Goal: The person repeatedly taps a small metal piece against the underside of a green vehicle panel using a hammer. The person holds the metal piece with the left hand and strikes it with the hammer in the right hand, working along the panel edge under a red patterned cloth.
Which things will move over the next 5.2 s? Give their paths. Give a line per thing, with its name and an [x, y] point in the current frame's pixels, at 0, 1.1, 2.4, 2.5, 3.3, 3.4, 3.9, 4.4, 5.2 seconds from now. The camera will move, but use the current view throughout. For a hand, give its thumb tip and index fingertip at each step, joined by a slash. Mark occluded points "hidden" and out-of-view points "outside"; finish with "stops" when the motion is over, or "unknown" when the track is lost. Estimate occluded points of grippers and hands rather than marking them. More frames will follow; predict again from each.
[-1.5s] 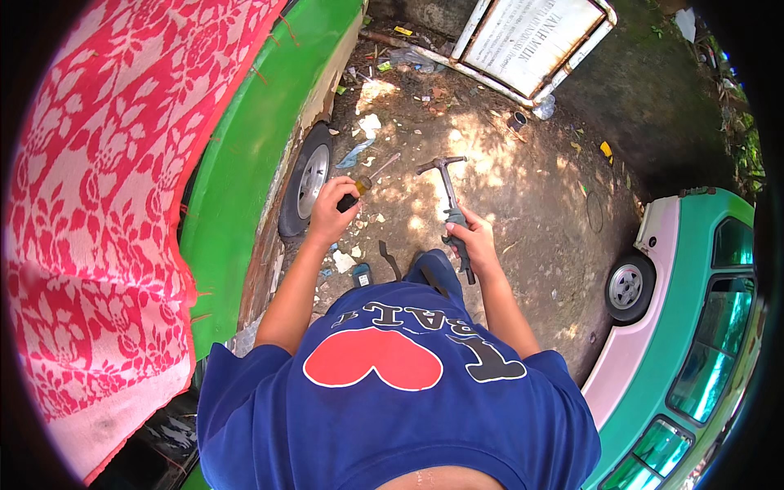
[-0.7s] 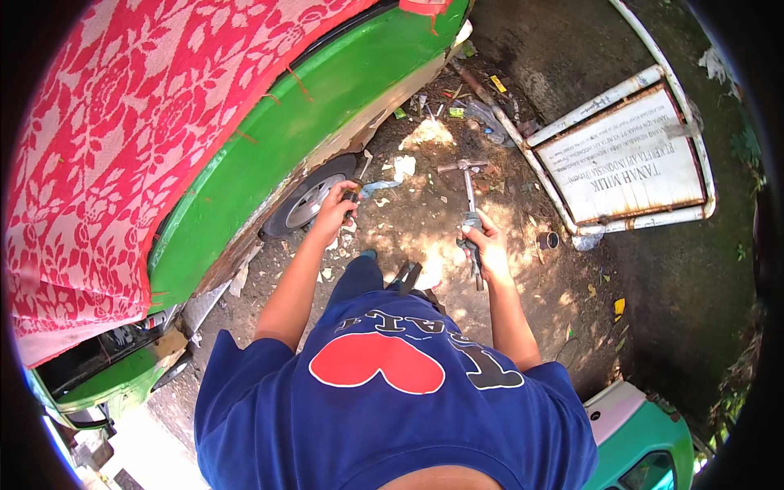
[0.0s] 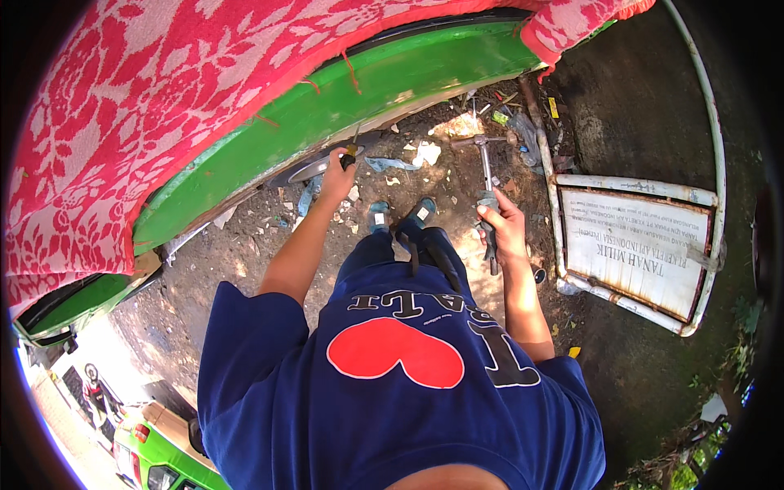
metal hammer with wrapped grip: [489, 190] [440, 237] [441, 216] [440, 213] [422, 199] [423, 198] [398, 199] [386, 182] [413, 191]
screwdriver with black and yellow handle: [352, 149] [340, 156] [350, 168] [350, 167] [353, 156] [353, 156] [352, 142] [337, 147] [350, 157]
left hand: [355, 164]/[344, 150] [345, 172]/[336, 153] [350, 183]/[358, 163] [351, 181]/[360, 162] [359, 168]/[367, 164] [358, 168]/[366, 164] [358, 151]/[361, 139] [347, 156]/[346, 145] [356, 167]/[363, 160]
right hand: [479, 209]/[485, 188] [426, 253]/[436, 231] [430, 233]/[436, 212] [429, 231]/[435, 210] [411, 219]/[419, 198] [411, 219]/[419, 198] [386, 212]/[398, 189] [384, 194]/[393, 172] [398, 206]/[409, 191]

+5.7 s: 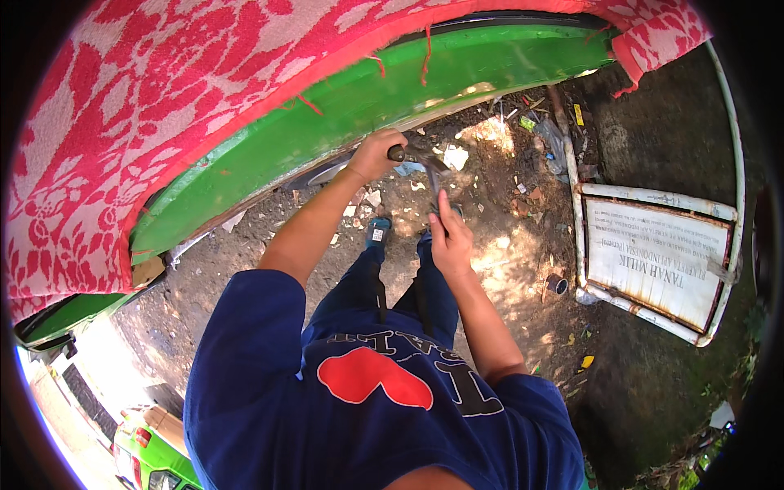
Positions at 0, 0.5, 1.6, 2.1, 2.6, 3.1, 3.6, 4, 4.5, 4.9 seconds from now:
metal hammer with wrapped grip: [436, 198] [426, 184] [446, 194] [450, 204] [454, 205] [451, 201] [435, 198] [447, 196] [446, 200] [416, 178]
screwdriver with black and yellow handle: [390, 151] [391, 143] [375, 159] [387, 164] [387, 155] [388, 152] [372, 161] [389, 159] [388, 154] [389, 144]
left hand: [399, 157]/[401, 147] [403, 154]/[404, 141] [388, 169]/[386, 156] [395, 169]/[400, 162] [395, 163]/[399, 155] [396, 161]/[400, 151] [383, 169]/[384, 158] [396, 169]/[401, 159] [395, 166]/[400, 155] [399, 156]/[399, 142]
right hand: [431, 210]/[441, 184] [426, 211]/[433, 185] [435, 210]/[447, 184] [443, 222]/[455, 198] [445, 226]/[457, 203] [442, 223]/[455, 199] [426, 222]/[439, 196] [438, 219]/[451, 196] [438, 224]/[450, 200] [420, 204]/[428, 176]

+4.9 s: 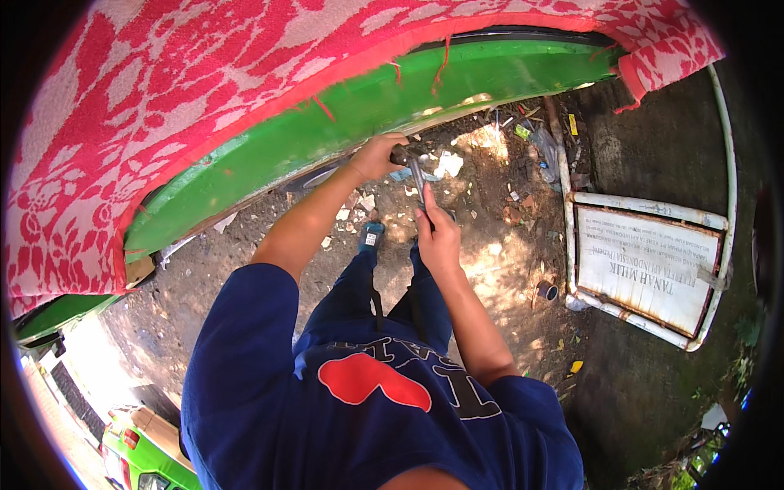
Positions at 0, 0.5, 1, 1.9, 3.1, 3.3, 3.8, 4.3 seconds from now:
metal hammer with wrapped grip: [420, 189] [444, 200] [447, 208] [418, 203] [426, 196] [443, 212] [455, 212] [455, 217]
screwdriver with black and yellow handle: [392, 153] [377, 166] [388, 167] [377, 152] [370, 164] [380, 179] [387, 172] [388, 167]
left hand: [401, 165]/[403, 151] [385, 175]/[385, 166] [395, 176]/[400, 167] [391, 165]/[390, 152] [384, 167]/[384, 157] [388, 184]/[389, 176] [395, 178]/[401, 171] [396, 173]/[400, 166]
right hand: [423, 214]/[432, 187] [434, 223]/[448, 198] [438, 229]/[452, 206] [420, 228]/[428, 202] [425, 219]/[434, 194] [436, 233]/[448, 210] [447, 234]/[459, 211] [447, 240]/[459, 216]

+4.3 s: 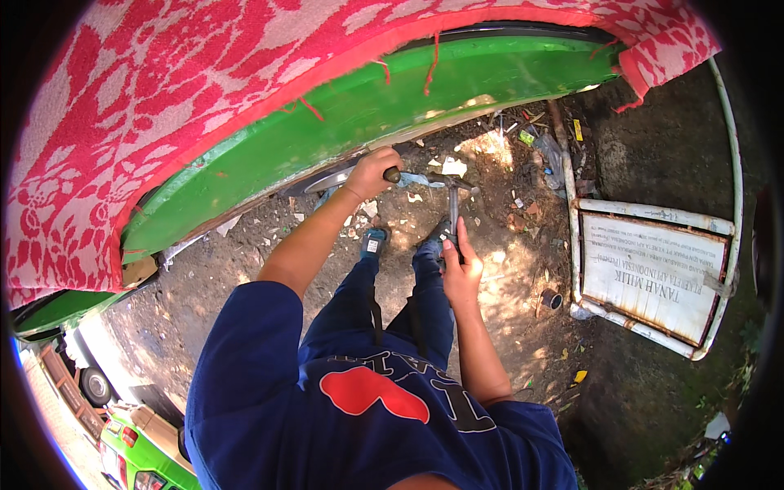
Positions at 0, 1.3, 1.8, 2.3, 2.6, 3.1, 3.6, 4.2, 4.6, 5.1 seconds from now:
metal hammer with wrapped grip: [453, 220] [416, 197] [371, 193] [415, 200] [441, 210] [441, 213] [431, 208] [350, 182] [352, 191] [350, 177]
screwdriver with black and yellow handle: [386, 169] [350, 161] [352, 160] [374, 164] [378, 177] [361, 170] [349, 165] [360, 158] stops
left hand: [395, 176]/[398, 168] [364, 164]/[357, 151] [370, 160]/[360, 147] [385, 172]/[378, 152] [384, 186]/[384, 165] [372, 176]/[365, 159] [363, 166]/[347, 160] [369, 161]/[360, 153] stops
right hand: [445, 244]/[458, 219] [413, 222]/[419, 193] [392, 220]/[377, 192] [418, 226]/[420, 198] [440, 233]/[446, 207] [441, 238]/[448, 211] [431, 235]/[437, 207] [382, 202]/[352, 180] [389, 210]/[362, 188] [386, 195]/[354, 174]

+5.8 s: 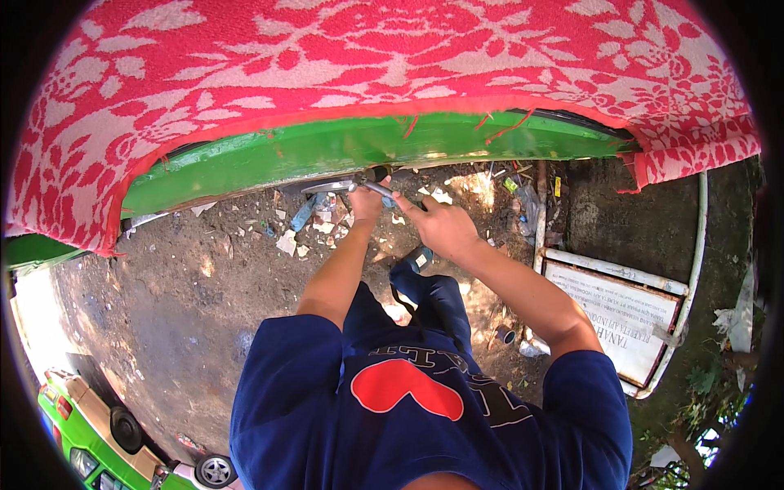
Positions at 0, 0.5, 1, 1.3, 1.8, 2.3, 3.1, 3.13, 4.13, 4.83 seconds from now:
metal hammer with wrapped grip: [391, 195] [385, 196] [432, 203] [478, 227] [495, 234] [506, 242] [470, 256] [470, 256] [461, 261] [458, 235]
screwdriver with black and yellow handle: [380, 174] [383, 175] [391, 178] [402, 185] [413, 215] [409, 215] [390, 196] [389, 195] [396, 197] [406, 186]
left hand: [392, 177]/[383, 171] [394, 179]/[384, 169] [406, 179]/[392, 168] [412, 186]/[405, 172] [413, 223]/[413, 208] [413, 218]/[416, 204] [396, 199]/[401, 184] [396, 198]/[400, 184] [392, 208]/[408, 196] [404, 196]/[415, 184]
right hand: [423, 220]/[399, 196] [412, 218]/[389, 192] [445, 230]/[439, 200] [479, 252]/[483, 225] [494, 258]/[501, 234] [502, 267]/[511, 245] [466, 278]/[475, 259] [466, 279]/[476, 260] [455, 284]/[464, 266] [457, 255]/[464, 233]

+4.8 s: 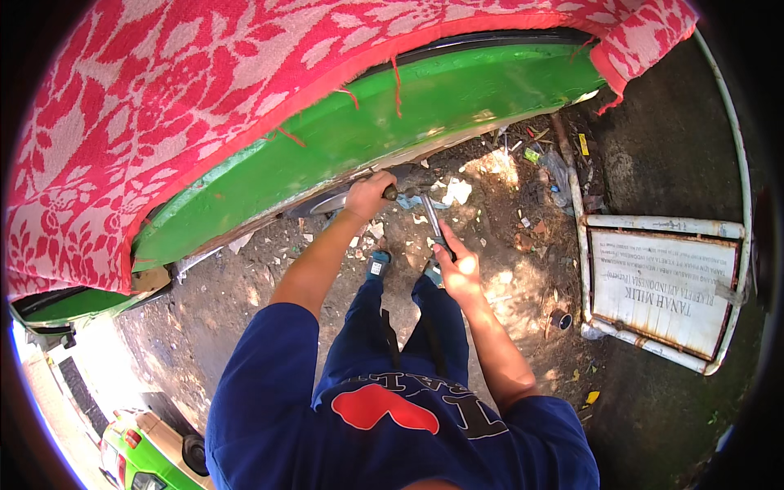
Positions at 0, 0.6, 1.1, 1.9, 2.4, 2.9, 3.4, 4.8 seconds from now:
metal hammer with wrapped grip: [435, 225] [432, 230] [415, 237] [403, 218] [415, 212] [414, 209] [432, 220] [422, 214]
screwdriver with black and yellow handle: [385, 187] [377, 200] [378, 192] [377, 171] [378, 167] [377, 167] [379, 197] [374, 170]
left hand: [386, 198]/[392, 183] [377, 205]/[387, 196] [382, 195]/[387, 186] [385, 179]/[383, 165] [386, 175]/[384, 161] [386, 175]/[384, 161] [382, 201]/[385, 188] [381, 181]/[380, 167]
right hand: [438, 248]/[442, 222] [433, 255]/[438, 232] [411, 255]/[415, 238] [402, 239]/[408, 218] [403, 231]/[410, 207] [406, 235]/[412, 210] [422, 245]/[436, 222] [407, 234]/[414, 210]

